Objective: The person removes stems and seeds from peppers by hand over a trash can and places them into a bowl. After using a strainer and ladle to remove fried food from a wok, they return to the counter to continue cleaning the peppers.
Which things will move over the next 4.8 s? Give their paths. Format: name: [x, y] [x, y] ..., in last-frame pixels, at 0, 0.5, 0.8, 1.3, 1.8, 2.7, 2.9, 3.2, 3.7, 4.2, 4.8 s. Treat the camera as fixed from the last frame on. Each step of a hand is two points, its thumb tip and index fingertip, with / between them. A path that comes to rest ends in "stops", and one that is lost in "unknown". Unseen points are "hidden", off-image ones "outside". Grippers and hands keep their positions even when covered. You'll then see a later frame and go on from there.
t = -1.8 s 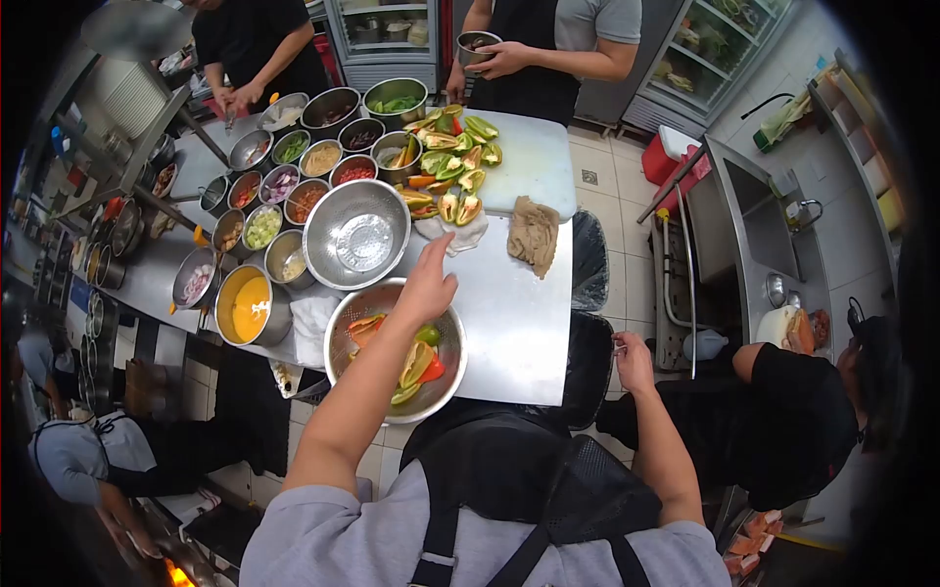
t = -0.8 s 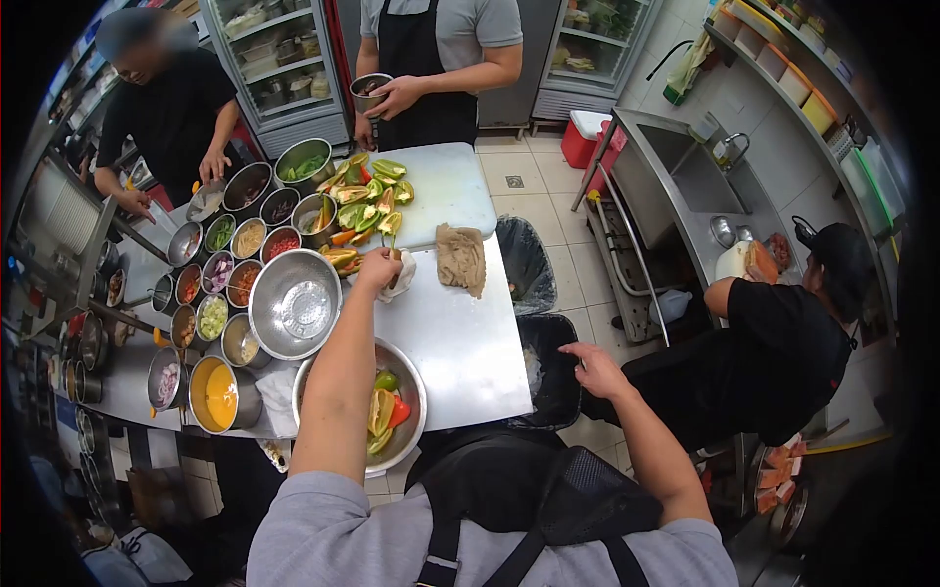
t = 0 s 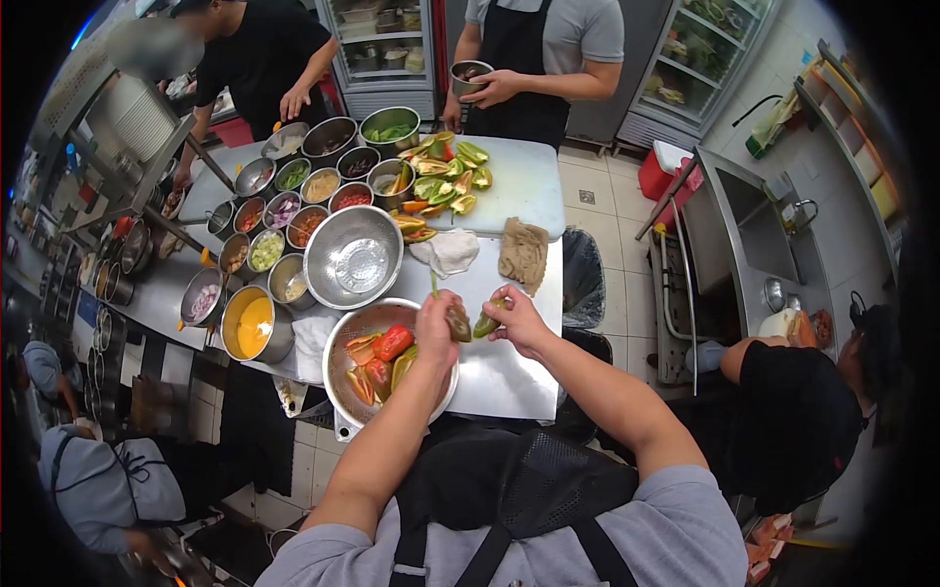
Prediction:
yellow-orange pepper half: [457, 321] [452, 313] [506, 320] [567, 345] [575, 370] [594, 362] [594, 365] [597, 360] [597, 355] [597, 368] [588, 366]
small green-orange pepper piece: [486, 323] [431, 284] [421, 235] stops
left hand: [452, 293]/[457, 293] [465, 311]/[456, 292] [501, 281]/[512, 289] [576, 300]/[586, 333] [596, 318]/[601, 346] [611, 334]/[601, 363] [611, 338]/[601, 368] [606, 331]/[608, 361] [604, 325]/[610, 347] [605, 339]/[607, 359] [599, 345]/[600, 356]
right hand: [483, 304]/[491, 300] [483, 289]/[488, 269] [515, 318]/[514, 286] [578, 340]/[589, 327] [586, 347]/[594, 336] [612, 350]/[615, 347] [613, 355]/[611, 351] [623, 347]/[617, 345] [619, 355]/[620, 336] [614, 352]/[619, 345] [617, 367]/[614, 358]

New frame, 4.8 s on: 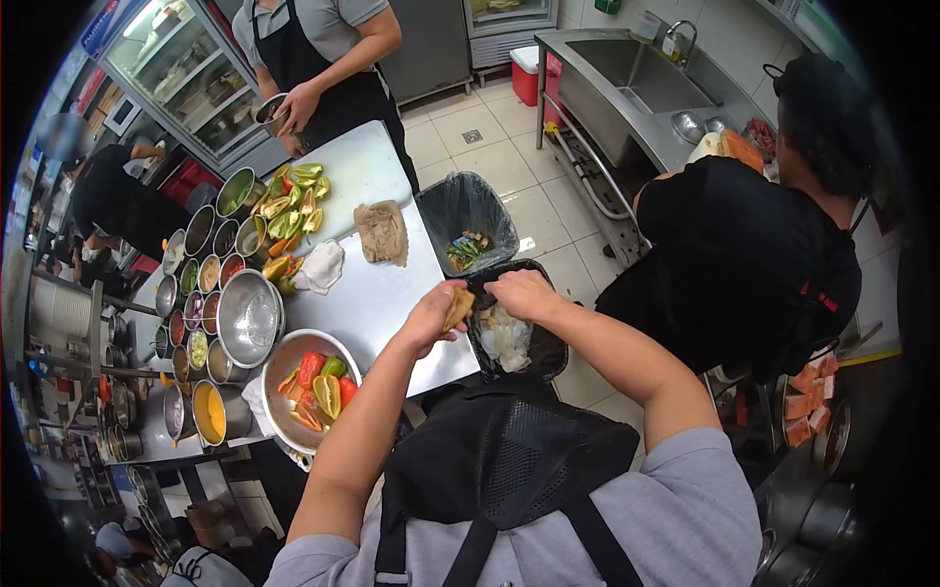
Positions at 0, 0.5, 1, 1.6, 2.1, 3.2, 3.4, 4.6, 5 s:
yellow-orange pepper half: [458, 308] [464, 315] [454, 289] [441, 250] hidden hidden hidden hidden hidden
green pepper half: hidden hidden hidden hidden hidden hidden [294, 226] [404, 280] [427, 289]
left hand: [452, 284]/[467, 292] [453, 271]/[472, 266] [437, 269]/[453, 264] [453, 250]/[434, 215] [471, 313]/[472, 280] [311, 234]/[308, 239] [298, 226]/[297, 230] [393, 277]/[418, 269] [428, 288]/[444, 297]
right hand: [500, 292]/[496, 284] [462, 303]/[465, 296] [456, 303]/[454, 297] [520, 274]/[507, 268] [515, 272]/[499, 272] [529, 380]/[526, 352] [520, 363]/[515, 341] [407, 280]/[410, 265] [432, 289]/[437, 276]

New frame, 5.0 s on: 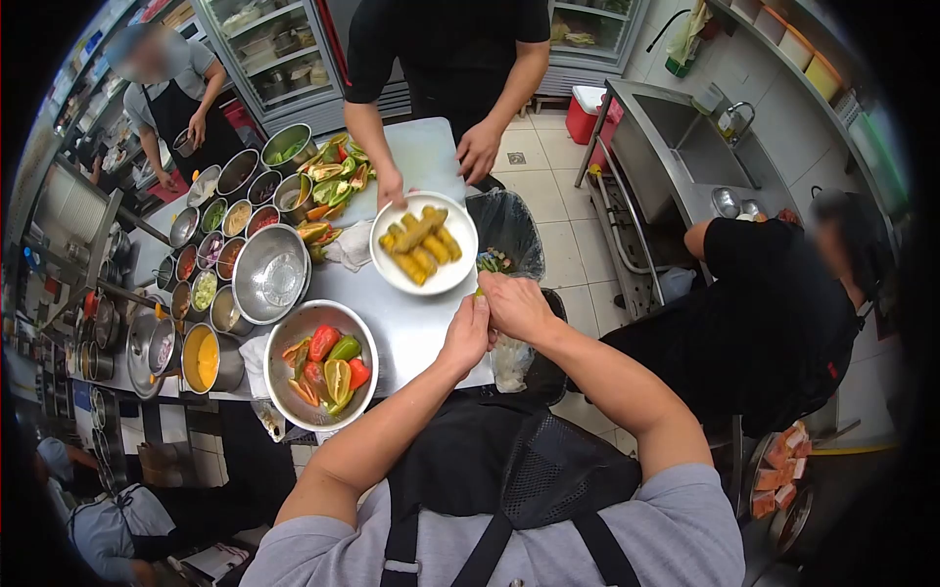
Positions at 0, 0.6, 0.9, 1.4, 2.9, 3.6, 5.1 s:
green pepper half: [479, 293] [486, 320] [483, 331] [484, 326] [495, 314] [510, 313] [344, 358]
left hand: [482, 293]/[492, 305] [487, 311]/[485, 328] [486, 311]/[479, 330] [482, 309]/[485, 331] [494, 298]/[505, 305] [517, 319]/[498, 295] [320, 224]/[324, 215]
right hand: [485, 295]/[492, 284] [493, 311]/[496, 309] [503, 316]/[503, 310] [518, 301]/[521, 292] [518, 290]/[518, 285] [510, 318]/[514, 317] [534, 358]/[541, 357]

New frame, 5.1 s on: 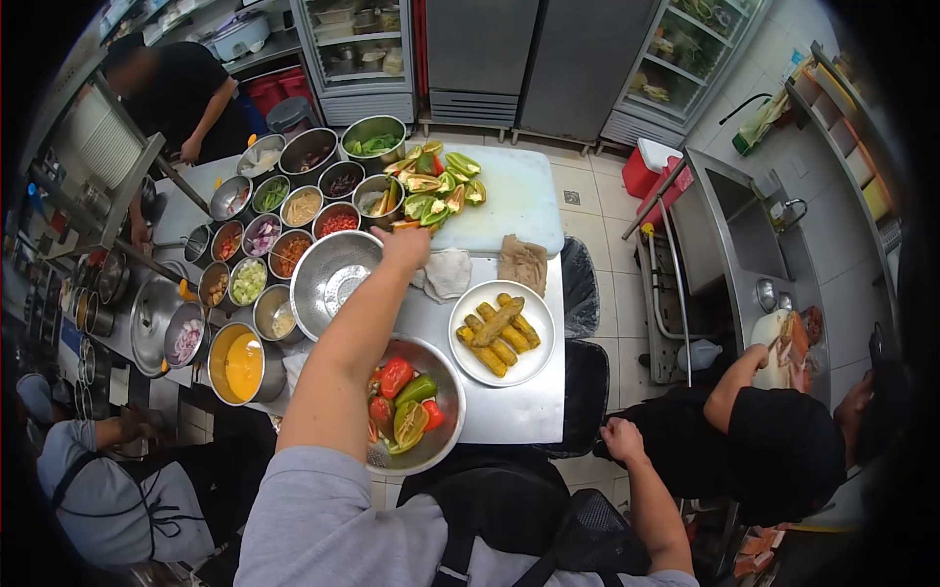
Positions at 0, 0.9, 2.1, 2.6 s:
left hand: [418, 248]/[422, 237] outside outside outside
right hand: [605, 425]/[609, 424] outside outside outside

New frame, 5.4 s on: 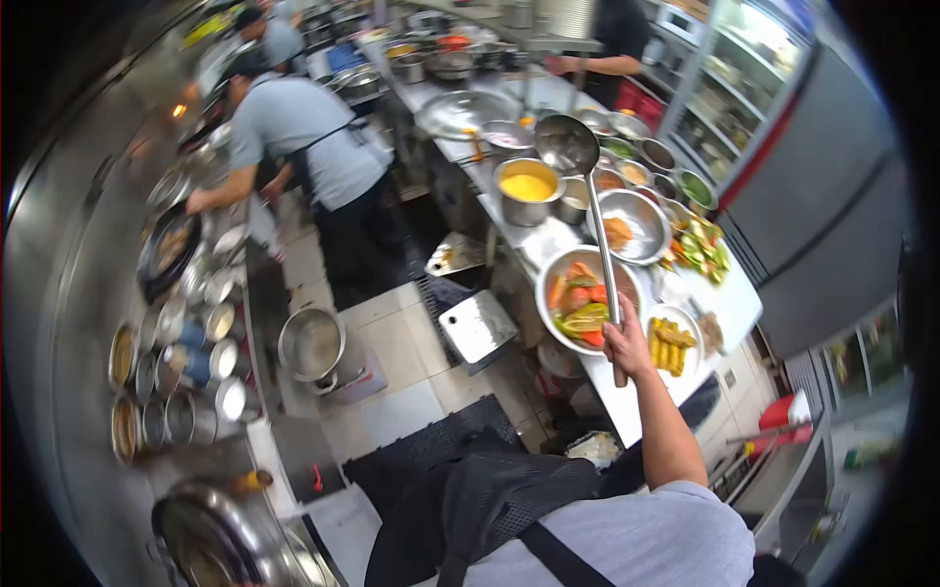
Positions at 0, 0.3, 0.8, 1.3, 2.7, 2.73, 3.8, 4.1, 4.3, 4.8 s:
wire strainer with wooden handle: hidden [198, 577] outside outside outside outside outside outside outside outside
long steel ladle: [589, 191] [340, 277] [227, 446] [197, 452] [134, 428] [132, 430] [143, 501] [169, 530] [150, 530] [129, 495]
left hand: [231, 579]/[237, 577] outside outside outside outside outside outside outside outside outside
right hand: [605, 324]/[617, 291] [458, 373]/[437, 337] [296, 462]/[272, 445] [254, 473]/[229, 459] [131, 448]/[131, 448] [126, 447]/[126, 445] [117, 504]/[119, 505] [141, 528]/[146, 527] [155, 532]/[141, 525] [149, 501]/[131, 495]

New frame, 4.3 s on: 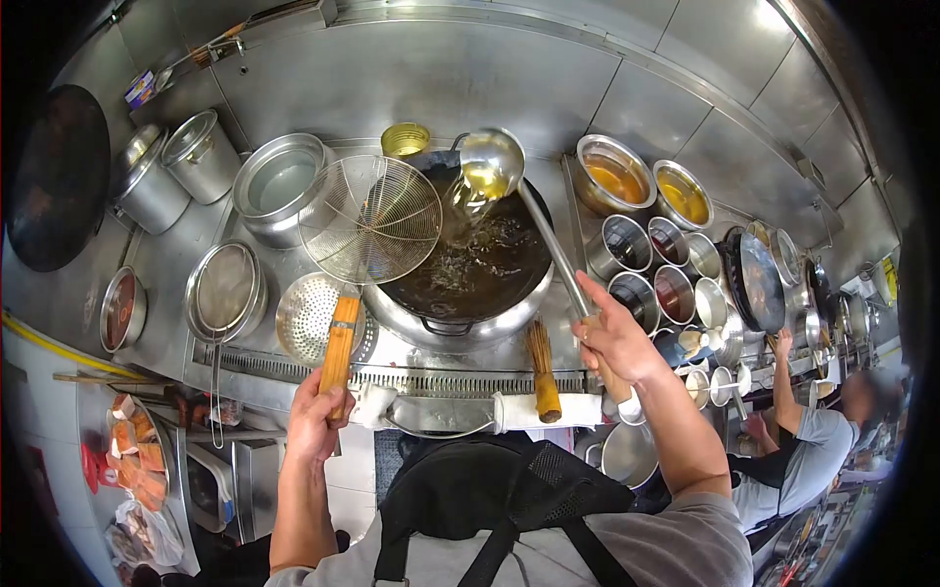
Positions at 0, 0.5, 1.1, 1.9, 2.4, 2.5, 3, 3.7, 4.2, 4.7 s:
wire strainer with wooden handle: [370, 222] [396, 209] [397, 215] [374, 216] [342, 219] [347, 209] [370, 219] [284, 230] [191, 298] [192, 295]
long steel ladle: [529, 204] [588, 180] [641, 190] [598, 193] [536, 234] [541, 228] [543, 241] [522, 225] [433, 282] [303, 276]
left hand: [340, 385]/[346, 370] [363, 375]/[366, 358] [387, 414]/[383, 398] [366, 367]/[364, 357] [326, 370]/[326, 359] [328, 360]/[329, 349] [360, 345]/[346, 336] [306, 390]/[304, 376] [190, 401]/[193, 398] [198, 401]/[201, 396]
right hand: [579, 333]/[580, 273] [604, 304]/[611, 252] [621, 208]/[620, 200] [633, 215]/[629, 214] [561, 333]/[568, 286] [561, 340]/[569, 292] [565, 358]/[571, 309] [557, 345]/[559, 297] [488, 324]/[475, 313] [333, 319]/[341, 292]

